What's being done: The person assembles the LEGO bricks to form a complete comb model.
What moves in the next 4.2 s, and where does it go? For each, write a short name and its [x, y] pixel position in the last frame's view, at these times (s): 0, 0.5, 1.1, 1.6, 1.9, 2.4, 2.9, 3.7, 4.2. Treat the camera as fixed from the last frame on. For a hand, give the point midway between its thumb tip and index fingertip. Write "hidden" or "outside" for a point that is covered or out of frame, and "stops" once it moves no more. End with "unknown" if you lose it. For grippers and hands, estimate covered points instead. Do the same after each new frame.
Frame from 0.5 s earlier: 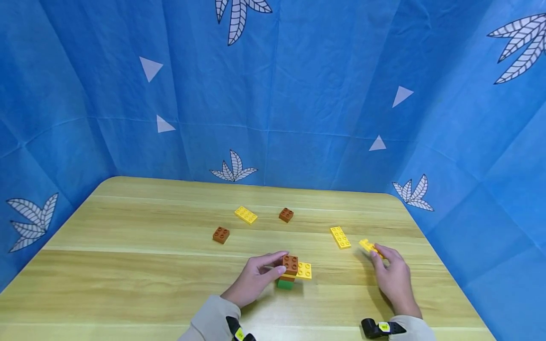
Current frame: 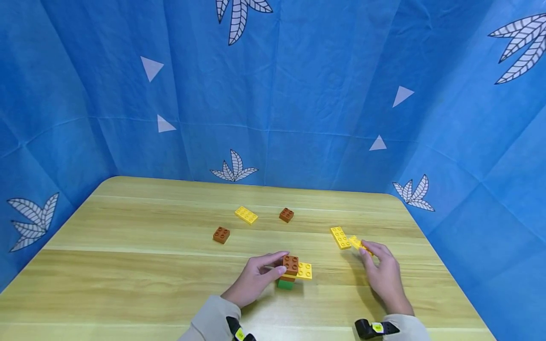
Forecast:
yellow 2x4 LEGO plate: [360, 245] [345, 245] [337, 245] [332, 244] [326, 245] [317, 247] [310, 250] [302, 258] [302, 259]
right hand: [363, 244] [348, 242] [340, 243] [334, 243] [328, 244] [319, 246] [312, 251] [304, 257] [303, 259]

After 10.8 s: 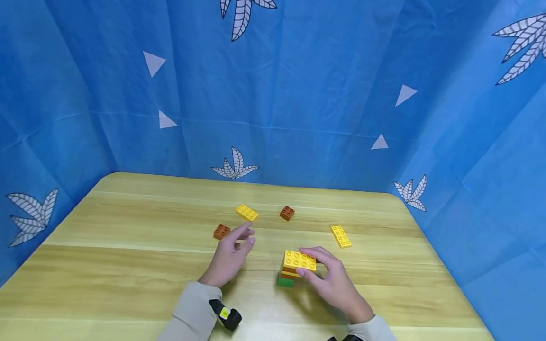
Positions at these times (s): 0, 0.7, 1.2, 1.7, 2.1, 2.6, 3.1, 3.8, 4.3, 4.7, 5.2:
brown 2x2 LEGO brick: [222, 232] [222, 232] [222, 231] [221, 231] [223, 232] [226, 233] [228, 232] [236, 231] [245, 231] [258, 235] [273, 239]
left hand: [256, 229] [228, 224] [227, 229] [226, 229] [226, 230] [228, 231] [230, 230] [238, 229] [247, 229] [259, 233] [274, 235]

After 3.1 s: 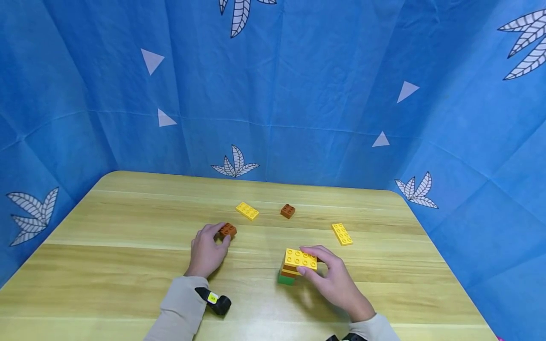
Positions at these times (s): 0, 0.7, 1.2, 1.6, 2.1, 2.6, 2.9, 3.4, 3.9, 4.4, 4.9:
brown 2x2 LEGO brick: [228, 231] [236, 230] [245, 230] [258, 234] [272, 238] [283, 245] [288, 249] [293, 251] stops
left hand: [230, 228] [239, 228] [248, 228] [259, 232] [275, 234] [285, 240] [290, 243] [295, 246] stops

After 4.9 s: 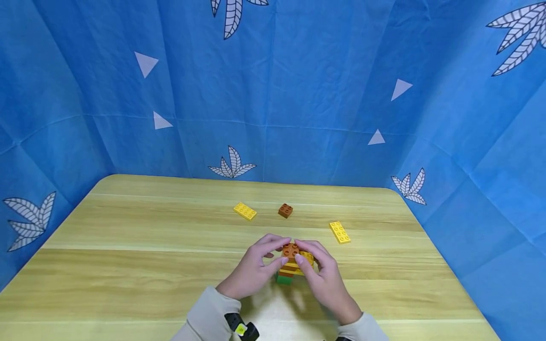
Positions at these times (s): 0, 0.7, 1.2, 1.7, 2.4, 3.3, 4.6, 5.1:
right hand: [297, 247] [297, 249] [297, 249] [297, 250] [297, 250] [315, 235] [344, 231] [344, 232]

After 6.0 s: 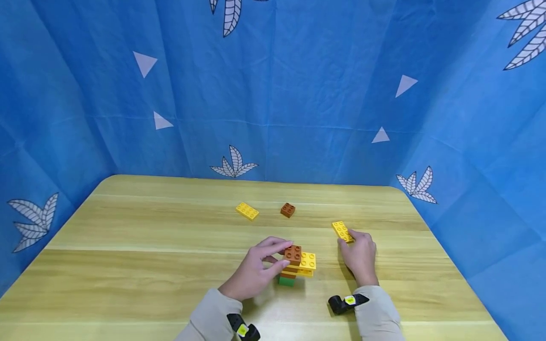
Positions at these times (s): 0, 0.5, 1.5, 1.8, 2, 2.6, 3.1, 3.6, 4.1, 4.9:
yellow 2x4 LEGO plate: [342, 232] [342, 233] [335, 228] [330, 226] [326, 228] [309, 245] [306, 248] stops
right hand: [345, 233] [345, 233] [338, 229] [335, 226] [330, 229] [315, 244] [311, 246] stops

